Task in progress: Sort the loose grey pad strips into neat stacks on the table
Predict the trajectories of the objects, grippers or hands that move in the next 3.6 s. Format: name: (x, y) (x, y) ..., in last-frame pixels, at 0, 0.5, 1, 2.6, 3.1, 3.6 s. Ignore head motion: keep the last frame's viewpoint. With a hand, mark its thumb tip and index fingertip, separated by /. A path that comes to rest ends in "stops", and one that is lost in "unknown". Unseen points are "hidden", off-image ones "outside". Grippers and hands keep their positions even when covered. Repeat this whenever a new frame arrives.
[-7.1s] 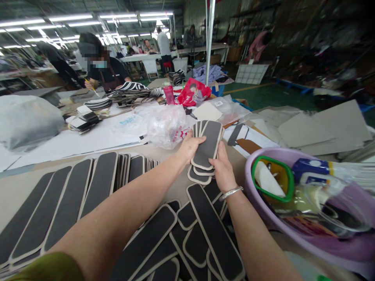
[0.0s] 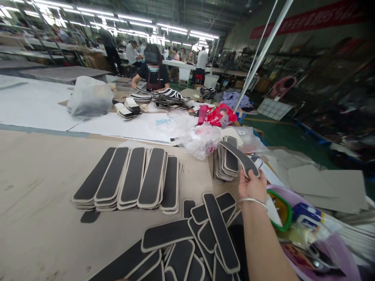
single grey pad strip: (241, 157) (236, 154) (231, 155) stops
fanned bunch of grey pad strips: (126, 265) (126, 265) outside outside outside hidden
right hand: (250, 170)/(259, 168) (242, 164)/(240, 166) (238, 174)/(243, 174) outside unknown

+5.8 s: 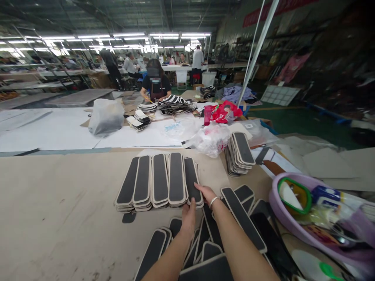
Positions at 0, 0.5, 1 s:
thick stack of grey pad strips: (193, 181) (194, 182) (203, 187)
left hand: (192, 198)/(190, 196) (194, 196)/(192, 194) (196, 194)/(197, 193)

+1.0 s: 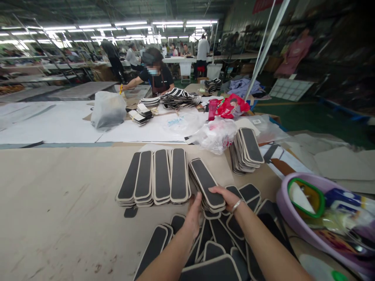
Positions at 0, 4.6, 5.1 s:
thick stack of grey pad strips: (206, 186) outside outside
right hand: (210, 190)/(205, 186) outside outside

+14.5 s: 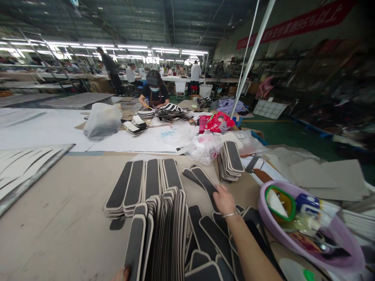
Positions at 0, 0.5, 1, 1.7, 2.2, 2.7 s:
thick stack of grey pad strips: hidden hidden (175, 230) (229, 249) (254, 227) (249, 204)
small bunch of grey pad strips: (204, 183) (205, 184) (214, 186) hidden hidden hidden
right hand: (215, 193)/(211, 189) (209, 195)/(210, 192) (214, 191)/(216, 189) (230, 246)/(232, 230) (258, 222)/(250, 212) (250, 197)/(245, 194)

